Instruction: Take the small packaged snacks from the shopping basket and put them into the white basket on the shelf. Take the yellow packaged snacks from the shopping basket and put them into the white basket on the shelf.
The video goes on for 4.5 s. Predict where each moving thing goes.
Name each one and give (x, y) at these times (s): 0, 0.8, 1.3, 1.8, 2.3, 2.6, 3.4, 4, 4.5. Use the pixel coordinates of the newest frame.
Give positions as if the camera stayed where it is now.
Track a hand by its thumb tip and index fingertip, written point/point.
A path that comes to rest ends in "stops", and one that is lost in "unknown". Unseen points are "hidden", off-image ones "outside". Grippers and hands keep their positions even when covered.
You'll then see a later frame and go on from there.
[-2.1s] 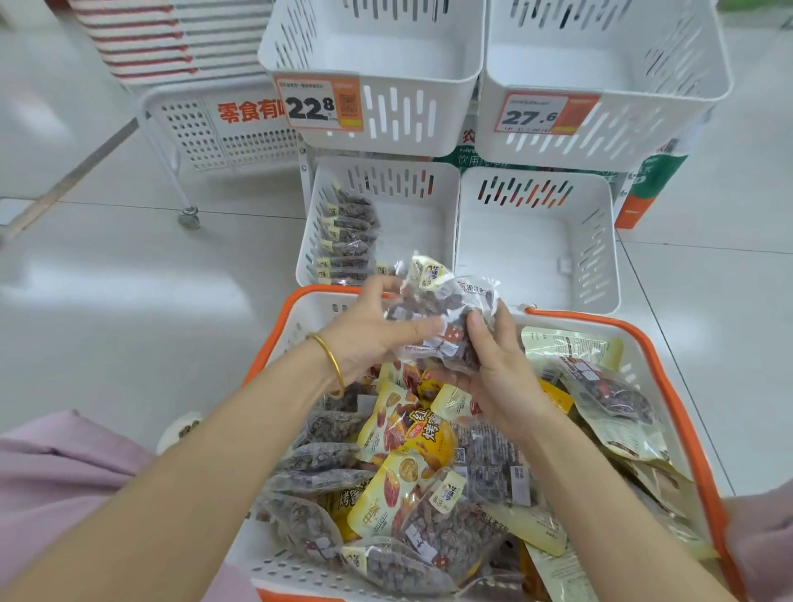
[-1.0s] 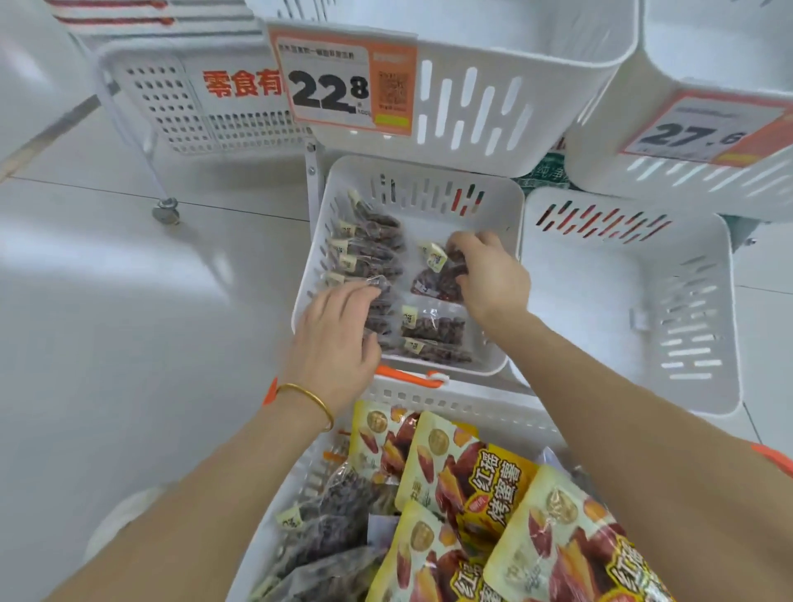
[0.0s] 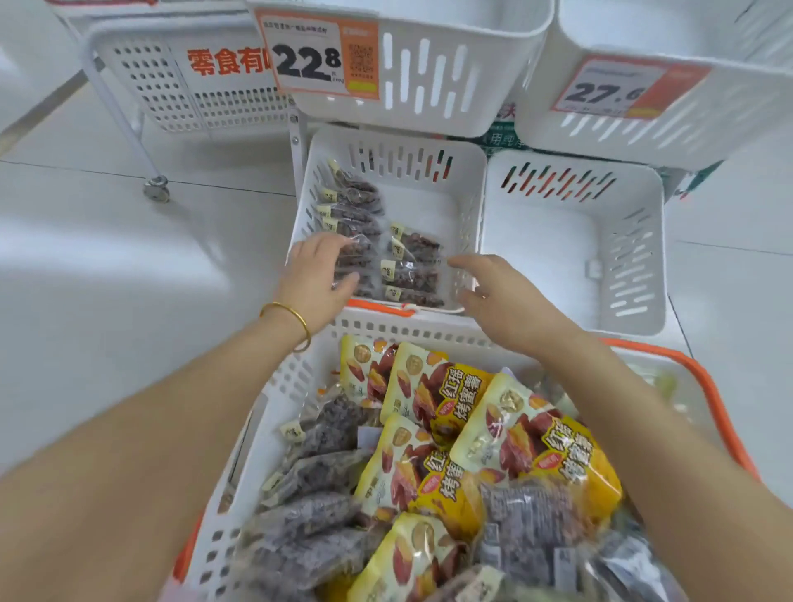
clear packet of dark snacks: (477, 586) (456, 587) (419, 416) (394, 374) (398, 371) (432, 369) (446, 184) (410, 221) (417, 217)
clear packet of dark snacks: (527, 534) (532, 535) (545, 406) (506, 408) (494, 413) (479, 386) (440, 196) (417, 240) (418, 238)
left hand: (352, 272)/(349, 240) outside/(453, 560) (415, 385)/(425, 393) (385, 327)/(385, 353) (399, 325)/(392, 323) (483, 353)/(441, 338) (375, 252)/(358, 204) (374, 271)/(368, 231) (449, 324)/(447, 307)
right hand: (466, 282)/(449, 250) (502, 524)/(493, 482) (559, 374)/(573, 367) (527, 380)/(502, 378) (529, 385)/(537, 401) (510, 360)/(511, 375) (461, 210)/(455, 169) (430, 225)/(424, 206) (546, 378)/(533, 369)

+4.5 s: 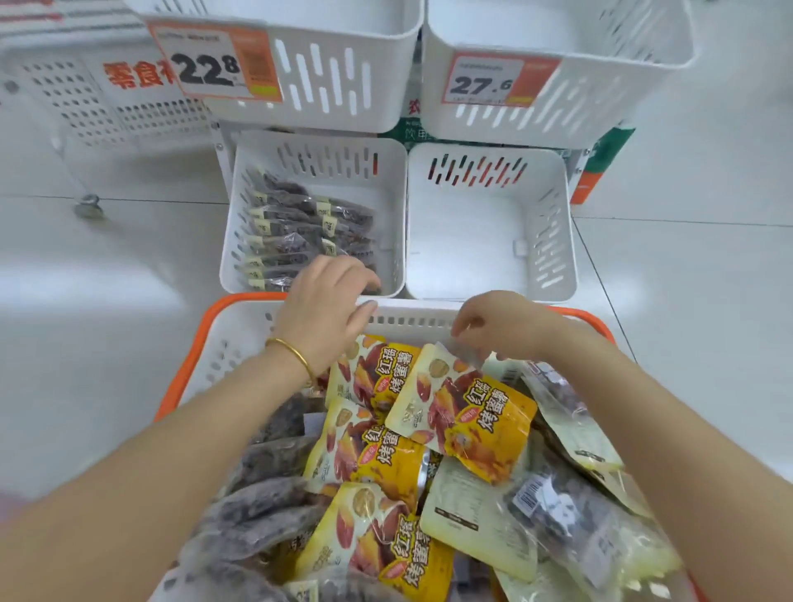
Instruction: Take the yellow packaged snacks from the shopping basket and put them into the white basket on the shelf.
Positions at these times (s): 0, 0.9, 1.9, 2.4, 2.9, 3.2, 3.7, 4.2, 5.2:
yellow sweet potato snack pouch: (378, 372) (393, 365) (394, 278) (470, 230) (439, 258) (441, 264) stops
yellow sweet potato snack pouch: (462, 412) (481, 363) (454, 284) (487, 238) (438, 284) (445, 290) stops
yellow sweet potato snack pouch: (328, 363) (328, 363) (328, 363) (328, 363) (328, 363) (328, 363) (338, 360) (351, 369) (402, 316)
yellow sweet potato snack pouch: (365, 453) (365, 453) (365, 453) (365, 453) (365, 453) (365, 453) (365, 453) (366, 447) (429, 352)
left hand: (370, 301)/(369, 287) (366, 345)/(367, 359) (434, 251)/(427, 221) (394, 276)/(394, 256) (382, 286)/(395, 269) (340, 270)/(349, 269) (296, 364)/(288, 353) (313, 351)/(307, 359) (384, 210)/(392, 246)
right hand: (461, 340)/(452, 335) (479, 340)/(479, 331) (478, 232)/(473, 228) (499, 210)/(498, 207) (457, 275)/(445, 254) (463, 268)/(454, 240) (377, 368)/(387, 352) (359, 408)/(383, 411) (461, 306)/(464, 326)

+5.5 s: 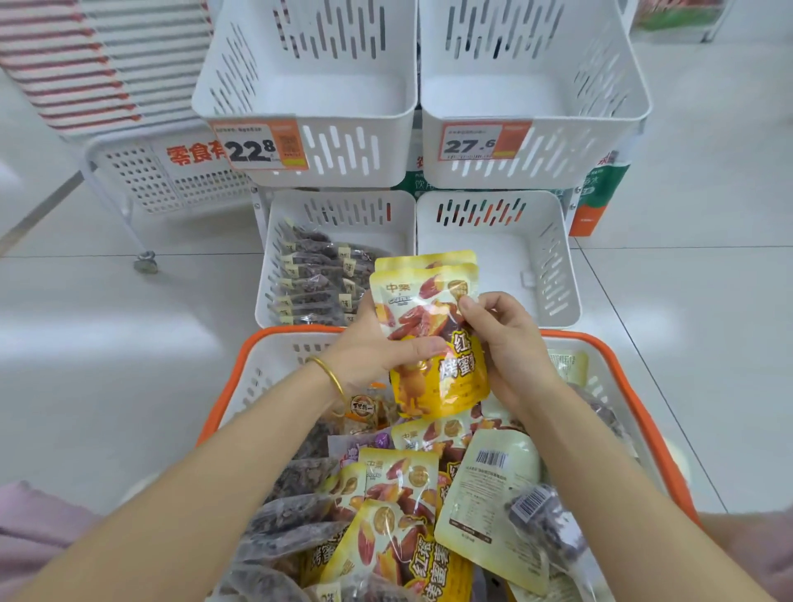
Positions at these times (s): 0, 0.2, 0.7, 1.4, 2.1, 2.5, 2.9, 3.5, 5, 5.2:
yellow sweet potato snack pouch: (426, 317) (435, 311) (456, 248) (446, 254) (450, 241) stops
yellow sweet potato snack pouch: (431, 341) (436, 330) (450, 261) (447, 272) (455, 274) stops
clear packet of dark snacks: (573, 406) (573, 406) (573, 406) (573, 406) (573, 406) (552, 402) (562, 405) (549, 381) (390, 366) (392, 349)
clear packet of dark snacks: (551, 524) (551, 524) (551, 524) (551, 524) (551, 524) (551, 524) (551, 524) (551, 524) (369, 375) (370, 367)
left hand: (453, 348)/(407, 288) (453, 338)/(412, 271) (460, 272)/(433, 200) (435, 316)/(426, 275) (436, 320)/(426, 281) (485, 379)/(481, 346) (493, 389)/(479, 374) (501, 400)/(490, 413) (378, 339)/(398, 344) (381, 345)/(380, 337)
right hand: (459, 300)/(472, 307) (465, 279)/(469, 254) (487, 234)/(508, 220) (470, 264)/(471, 256) (485, 281)/(482, 247) (569, 418)/(565, 402) (567, 456)/(555, 389) (561, 386)/(538, 359) (436, 407)/(395, 369) (452, 348)/(453, 327)

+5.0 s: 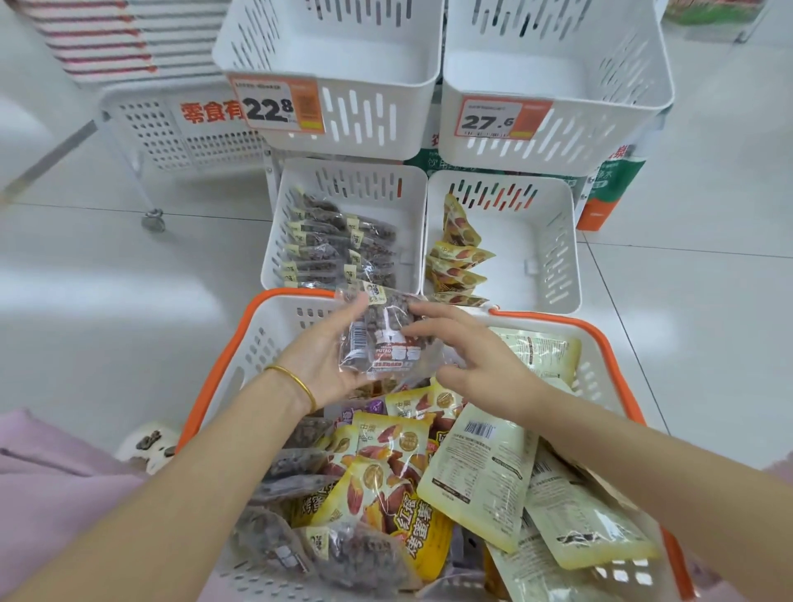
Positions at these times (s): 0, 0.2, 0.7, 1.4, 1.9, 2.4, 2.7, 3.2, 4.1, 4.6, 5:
clear packet of dark snacks: (390, 333) (394, 318) (470, 317) (466, 356) (472, 346) (483, 324) (466, 282) (414, 293) (388, 275) (392, 233) (376, 194)
clear packet of dark snacks: (369, 341) (371, 334) (356, 274) (419, 343) (423, 325) (389, 315) (379, 301) (391, 308) (374, 297) (379, 241) (373, 180)
left hand: (381, 304)/(400, 313) (384, 310)/(383, 305) (361, 300)/(355, 250) (390, 344)/(405, 300) (407, 341)/(394, 319) (370, 325)/(357, 301) (380, 334)/(356, 306) (389, 315)/(396, 285) (387, 280)/(379, 267) (376, 251)/(358, 208) (340, 261)/(337, 240)
right hand: (432, 372)/(396, 334) (452, 320)/(454, 301) (482, 316)/(503, 303) (457, 336)/(449, 326) (473, 290)/(456, 319) (505, 290)/(505, 290) (502, 281)/(505, 273) (447, 317)/(460, 322) (410, 283)/(400, 251) (405, 253)/(395, 217) (392, 199)/(383, 172)

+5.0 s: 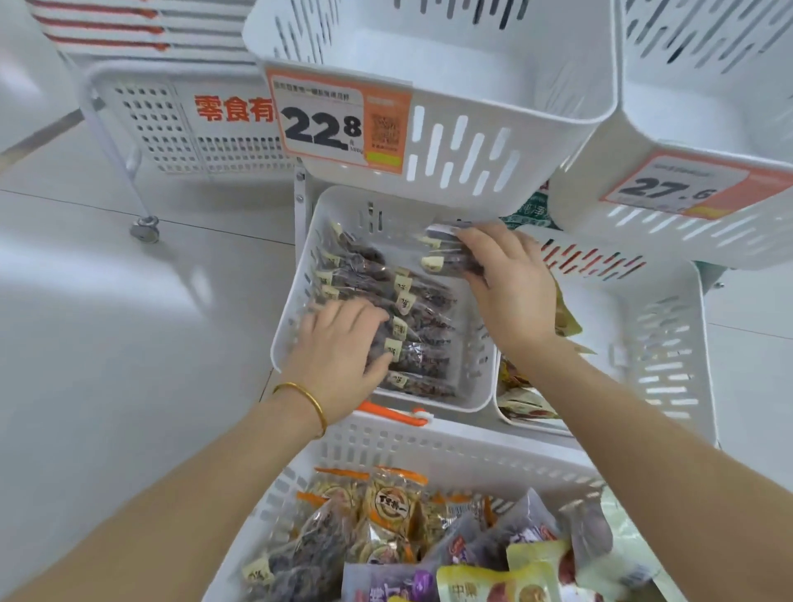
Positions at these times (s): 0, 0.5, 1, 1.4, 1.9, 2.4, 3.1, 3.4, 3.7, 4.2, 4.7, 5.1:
clear packet of dark snacks: (451, 258) (412, 261) stops
clear packet of dark snacks: (449, 238) (410, 245) (421, 246) stops
yellow sweet potato snack pouch: outside outside outside outside outside outside (622, 460) (704, 390) (636, 414) (618, 425) stops
yellow sweet potato snack pouch: (496, 586) (496, 586) (496, 586) (496, 586) (473, 598) outside (629, 441) (689, 366) (620, 389) stops
yellow snack pouch with pale barcode back: (613, 546) (613, 546) (613, 546) (613, 546) (613, 546) (613, 546) (613, 546) (613, 546) (613, 546) (613, 546) (640, 524) (653, 484)
left hand: (387, 348)/(386, 314) (385, 349)/(385, 317) (379, 342)/(377, 320) (454, 516)/(471, 495) (419, 594)/(428, 551) (460, 591)/(443, 520) (628, 471)/(575, 369) (581, 435)/(567, 353) (553, 459)/(546, 382) (562, 474)/(559, 402) (623, 546)/(601, 563) (639, 525)/(659, 556)
right hand: (471, 269)/(464, 230) (424, 257)/(416, 234) (571, 467)/(519, 427) (550, 594)/(512, 542) outside outside (655, 458)/(669, 446) (755, 370)/(738, 333) (673, 398)/(652, 374) (711, 426)/(654, 388) outside outside

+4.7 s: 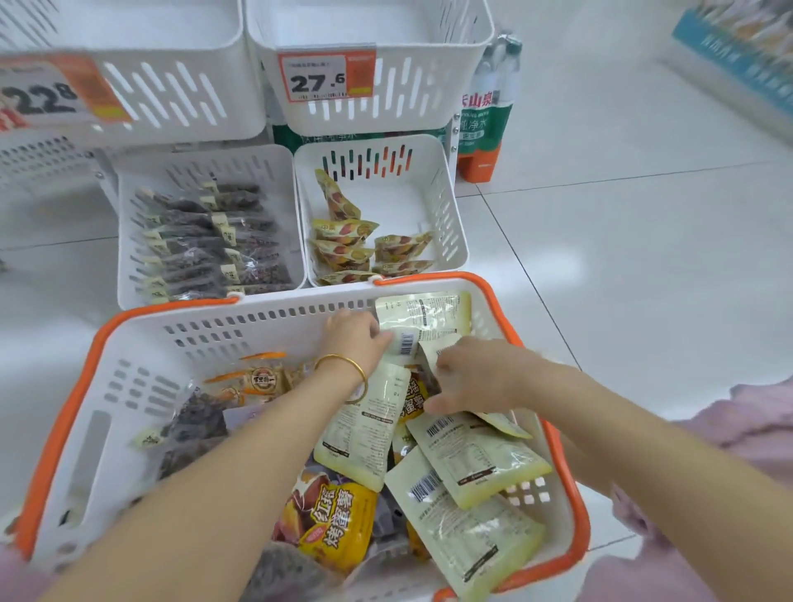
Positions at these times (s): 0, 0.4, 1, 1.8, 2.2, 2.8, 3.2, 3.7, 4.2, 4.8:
yellow sweet potato snack pouch: (336, 196) (336, 196) (336, 196) (336, 196) (336, 196) (336, 196) (336, 196) (336, 196) (347, 207) (353, 210)
yellow snack pouch with pale barcode back: (421, 320) (401, 285) (345, 287) (336, 369) (324, 392) stops
pair of yellow sweet potato snack pouches: (471, 379) (457, 358) (458, 382) (468, 359) (432, 352) (403, 357) (381, 294) (399, 183) (388, 219) (399, 225)
left hand: (390, 328)/(382, 344) (367, 300)/(362, 304) (313, 301)/(280, 284) (309, 342)/(281, 326) (344, 314)/(348, 330) (395, 351)/(381, 307) (374, 299)/(350, 251) (327, 194)/(329, 157) (337, 193)/(342, 196) (338, 206)/(347, 192)
right hand: (417, 405)/(442, 379) (470, 345)/(460, 331) (402, 362)/(424, 323) (440, 324)/(424, 312) (405, 320)/(372, 271) (361, 308)/(338, 222) (387, 301)/(379, 261) (413, 178)/(415, 156) (393, 228)/(384, 197) (414, 210)/(421, 192)

